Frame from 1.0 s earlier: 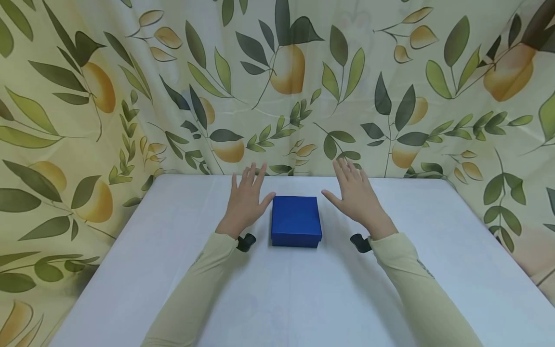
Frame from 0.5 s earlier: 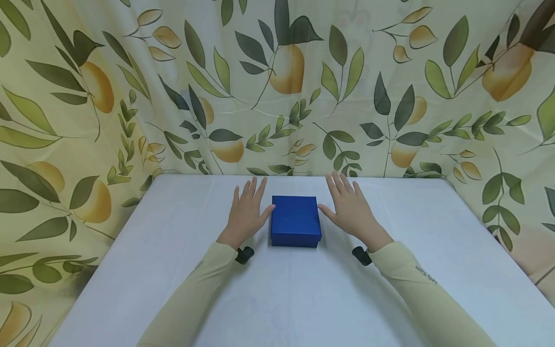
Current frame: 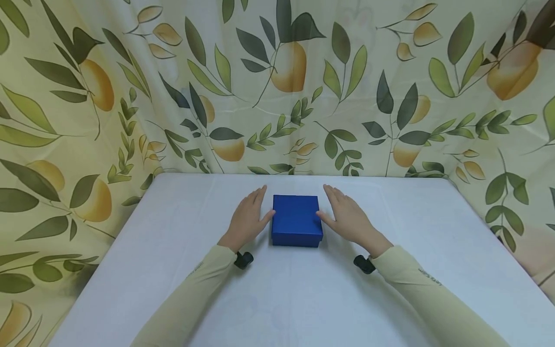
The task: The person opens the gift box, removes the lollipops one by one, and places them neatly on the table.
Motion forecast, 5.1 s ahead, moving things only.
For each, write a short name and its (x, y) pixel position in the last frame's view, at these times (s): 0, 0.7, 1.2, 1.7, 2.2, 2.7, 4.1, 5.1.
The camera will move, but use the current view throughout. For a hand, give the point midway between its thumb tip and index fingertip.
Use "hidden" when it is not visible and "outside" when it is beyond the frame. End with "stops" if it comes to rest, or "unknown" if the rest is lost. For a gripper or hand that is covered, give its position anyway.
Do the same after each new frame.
blue gift box lid: (297, 216) (297, 216) (297, 216) (297, 216) (297, 216) (297, 216) (279, 184) (225, 163)
left hand: (281, 198) (284, 213) (285, 216) stops
right hand: (331, 199) (327, 213) (328, 219) (324, 219) (323, 219) (323, 218) (308, 188) (260, 158)

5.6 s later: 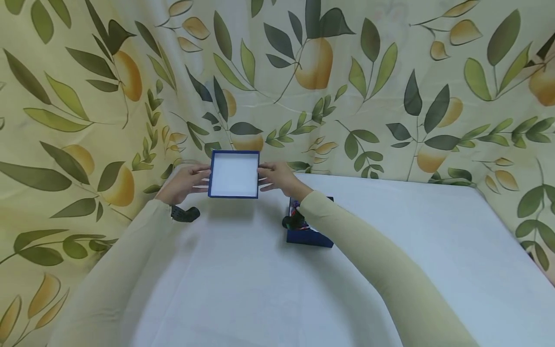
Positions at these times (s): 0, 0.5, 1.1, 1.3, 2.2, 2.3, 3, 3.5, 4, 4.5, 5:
blue gift box lid: (234, 174) (227, 191) (227, 202) stops
left hand: (222, 170) (217, 189) (217, 197) (216, 196) (209, 177) (216, 173) (280, 184) (294, 200) (300, 208) stops
right hand: (267, 169) (262, 187) (259, 197) (260, 197) (272, 180) (277, 177) (317, 178) (326, 198) (318, 210) (314, 221) (315, 227)

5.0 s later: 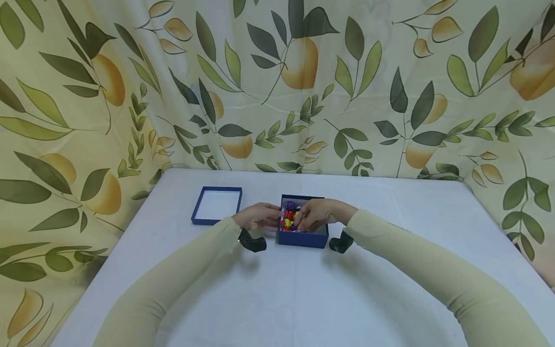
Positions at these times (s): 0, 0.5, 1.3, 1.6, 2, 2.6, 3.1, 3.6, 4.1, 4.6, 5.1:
red lollipop: (285, 226) (285, 226) (284, 225) (285, 226) (287, 224) (304, 197) (335, 181) (362, 188) (367, 198) (361, 201) (361, 203)
right hand: (307, 227) (307, 230) (306, 231) (307, 229) (310, 225) (325, 205) (350, 191) (375, 196) (379, 205) (375, 209) (372, 212)

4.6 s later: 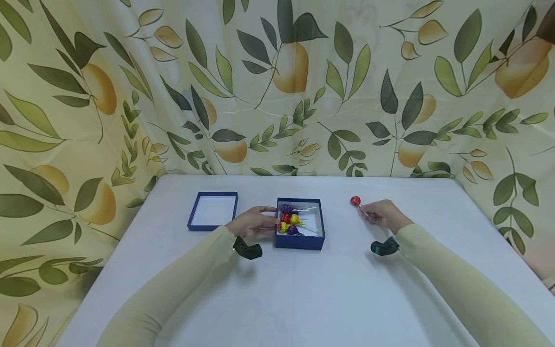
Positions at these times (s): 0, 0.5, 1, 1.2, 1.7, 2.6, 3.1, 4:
right hand: (369, 209) (366, 212) (361, 213) (360, 213) (364, 215) (369, 216) (375, 213) (337, 197)

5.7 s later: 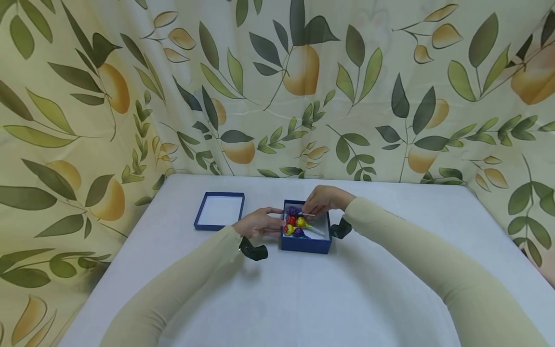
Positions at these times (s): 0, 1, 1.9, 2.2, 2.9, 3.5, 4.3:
purple lollipop: (293, 211) (292, 211) (299, 202) (307, 197) (346, 185) (372, 195) (380, 209)
right hand: (313, 211) (308, 216) (318, 207) (325, 203) (363, 194) (385, 204) (391, 216)

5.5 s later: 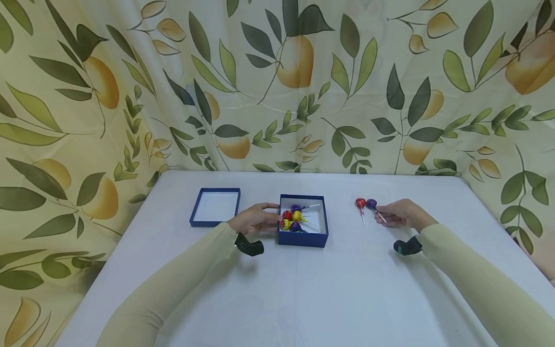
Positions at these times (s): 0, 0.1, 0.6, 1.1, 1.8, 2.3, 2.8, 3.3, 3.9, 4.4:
right hand: (384, 211) (384, 210) (384, 209) (384, 212) (389, 211) (394, 209) (377, 198) (334, 195) (314, 205) (311, 213)

